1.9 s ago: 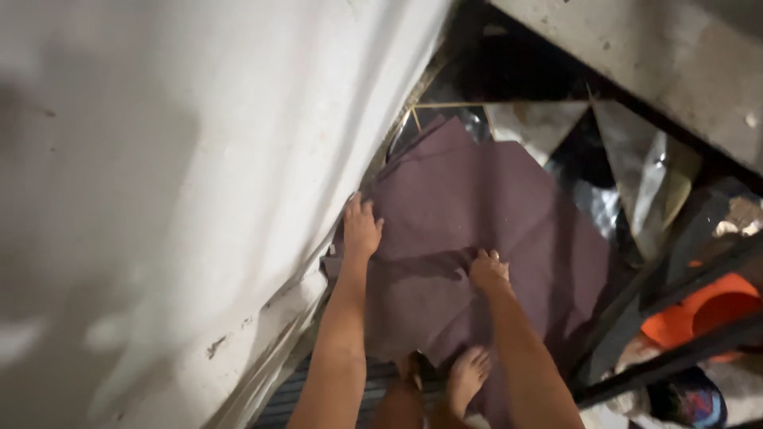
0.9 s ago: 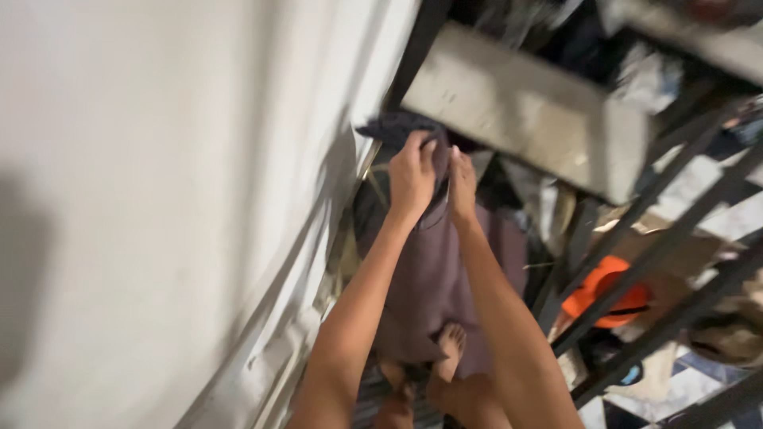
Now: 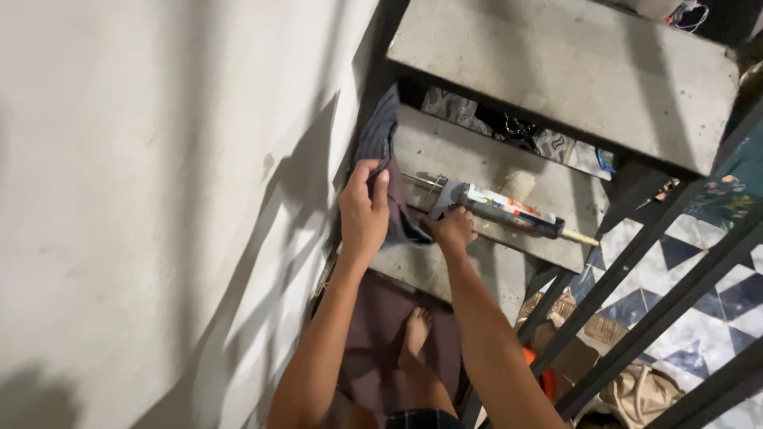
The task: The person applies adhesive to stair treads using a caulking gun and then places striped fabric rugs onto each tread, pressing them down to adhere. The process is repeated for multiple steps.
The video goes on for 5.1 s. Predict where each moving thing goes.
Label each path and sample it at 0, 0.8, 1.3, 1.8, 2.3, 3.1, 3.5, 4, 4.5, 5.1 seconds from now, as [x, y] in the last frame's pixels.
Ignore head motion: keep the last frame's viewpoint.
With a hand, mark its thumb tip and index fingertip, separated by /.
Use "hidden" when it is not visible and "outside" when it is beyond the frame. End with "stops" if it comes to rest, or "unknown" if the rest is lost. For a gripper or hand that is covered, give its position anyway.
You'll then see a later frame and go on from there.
caulking gun with adhesive tube: [495, 207] [693, 95] outside outside outside outside outside outside outside [581, 25]
blue striped stair rug: [389, 167] [383, 188] stops
left hand: [383, 172]/[378, 166] [488, 183]/[502, 170] [590, 23]/[604, 66] [594, 121]/[539, 33] [587, 112]/[539, 49] [702, 185]/[667, 115] [758, 216]/[716, 146] [758, 271]/[734, 186] [708, 293]/[672, 240] [558, 202]/[537, 154]
right hand: [421, 219]/[461, 212] [537, 236]/[557, 206] [564, 150]/[581, 128] [564, 109]/[546, 95] [534, 108]/[526, 104] [654, 167]/[640, 160] [708, 190]/[694, 182] [709, 214]/[686, 221] [651, 247]/[633, 241] [501, 173]/[507, 184]

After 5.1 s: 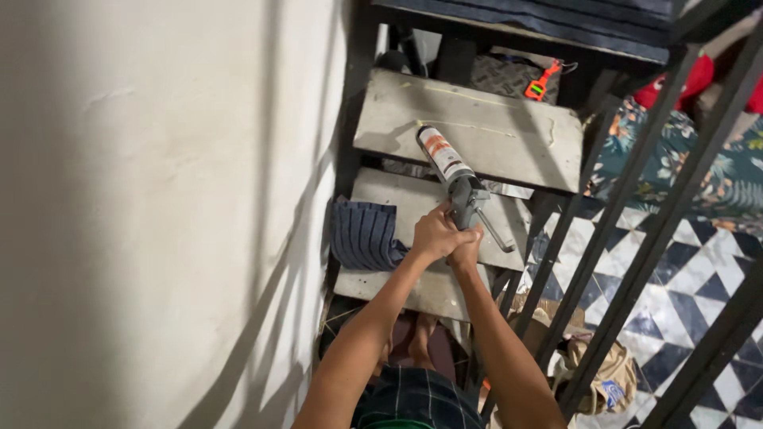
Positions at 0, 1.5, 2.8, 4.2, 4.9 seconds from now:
caulking gun with adhesive tube: [453, 170] [522, 225] [517, 202] [471, 228] [465, 221]
blue striped stair rug: [364, 235] [364, 235] [364, 235] [366, 234] [379, 226]
left hand: [477, 236]/[462, 205] [551, 313]/[527, 262] [551, 271]/[521, 234] [379, 232]/[381, 210] [380, 233]/[380, 225]
right hand: [446, 217]/[452, 222] [511, 274]/[511, 267] [537, 245]/[520, 241] [494, 261]/[480, 246] [487, 239]/[490, 247]

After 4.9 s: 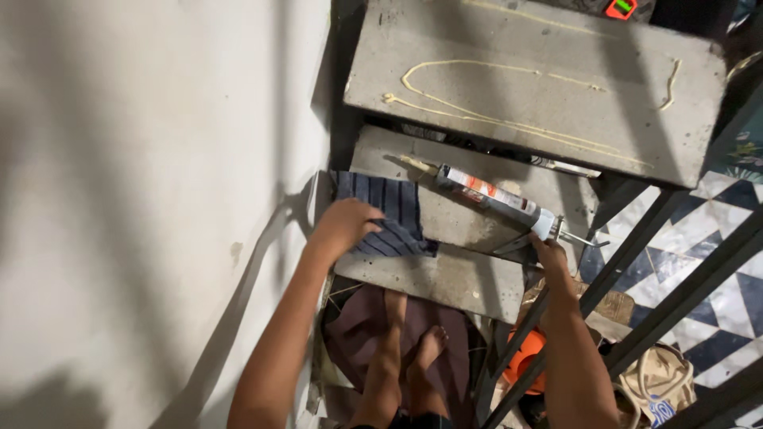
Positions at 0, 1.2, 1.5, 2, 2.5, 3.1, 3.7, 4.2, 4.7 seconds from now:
blue striped stair rug: [381, 214] [528, 102] [533, 86] [527, 78] [529, 69] [528, 86] stops
left hand: [379, 231]/[381, 219] [376, 53]/[361, 50] [380, 2]/[367, 1] outside outside [550, 108]/[554, 60] [467, 53]/[461, 8] [471, 80]/[452, 40] [434, 77]/[425, 44]
right hand: [528, 231]/[530, 239] [666, 135]/[685, 121] [669, 84]/[691, 71] [662, 65]/[687, 53] [657, 60]/[728, 19] [559, 105]/[595, 74] [564, 66]/[613, 29] [607, 103]/[667, 86] [597, 118]/[629, 91]

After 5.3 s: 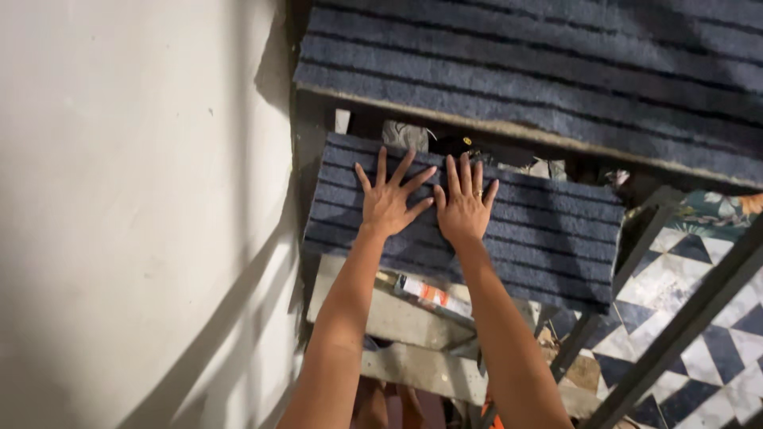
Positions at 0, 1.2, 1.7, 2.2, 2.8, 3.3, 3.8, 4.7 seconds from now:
caulking gun with adhesive tube: [436, 299] [436, 299] [453, 294] [431, 329] [397, 348] [404, 333] [483, 368] outside
left hand: [431, 202]/[433, 169] [359, 241]/[342, 214] [432, 358]/[429, 343] [437, 333]/[434, 319] outside/[407, 384] [422, 423]/[396, 372] outside/[476, 410] outside
right hand: [438, 187]/[453, 157] [555, 298]/[589, 284] [479, 337]/[487, 329] [439, 401]/[453, 384] [402, 409]/[405, 399] [403, 380]/[408, 368] [462, 405]/[459, 387] outside

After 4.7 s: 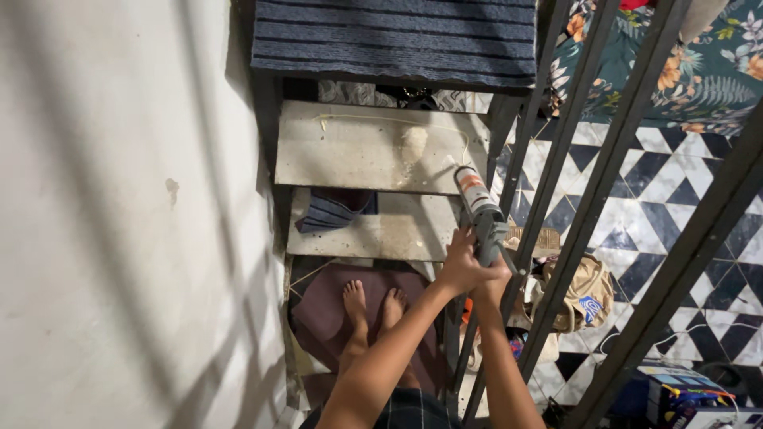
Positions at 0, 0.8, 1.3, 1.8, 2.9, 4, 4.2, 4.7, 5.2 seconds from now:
caulking gun with adhesive tube: [479, 206] [370, 178] [466, 189] [480, 207] [352, 182] [514, 216] [526, 213] [519, 240] [436, 259]
left hand: [506, 272]/[484, 230] [408, 223]/[386, 207] [489, 242]/[468, 227] [510, 275]/[489, 247] [391, 217]/[373, 203] [542, 274]/[516, 267] [550, 273]/[531, 255] [543, 295]/[518, 267] [349, 239]/[347, 226]
right hand: [474, 253]/[475, 247] [393, 216]/[390, 212] [464, 233]/[464, 233] [484, 253]/[483, 247] [372, 215]/[371, 209] [520, 257]/[514, 260] [524, 250]/[522, 253] [521, 275]/[523, 274] [427, 294]/[437, 279]

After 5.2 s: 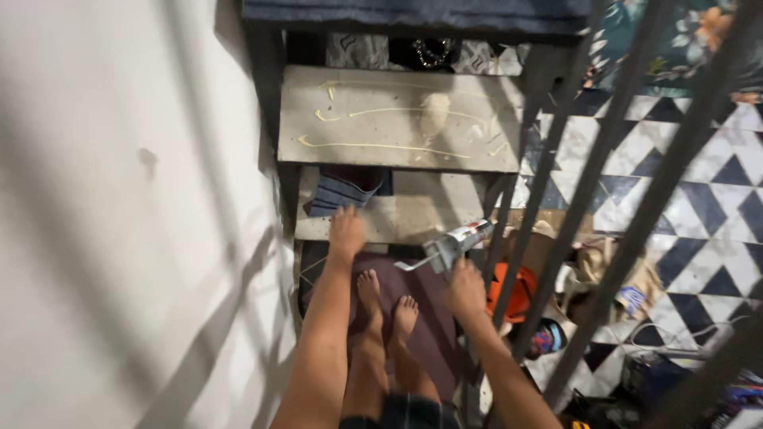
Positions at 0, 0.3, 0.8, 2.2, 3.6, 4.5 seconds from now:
caulking gun with adhesive tube: [457, 242] [428, 228] [412, 220] [406, 223] stops
blue striped stair rug: [347, 191] [347, 191] [342, 185] [392, 148] [401, 108] [401, 108]
left hand: [361, 220]/[358, 206] [348, 188]/[351, 170] [331, 185]/[335, 174] [288, 119]/[291, 114] [400, 112]/[396, 84] [393, 137]/[394, 115]
right hand: [447, 280]/[458, 263] [400, 263]/[415, 247] [361, 237]/[384, 226] [495, 159]/[500, 151] [395, 120]/[403, 96] [405, 147]/[417, 124]

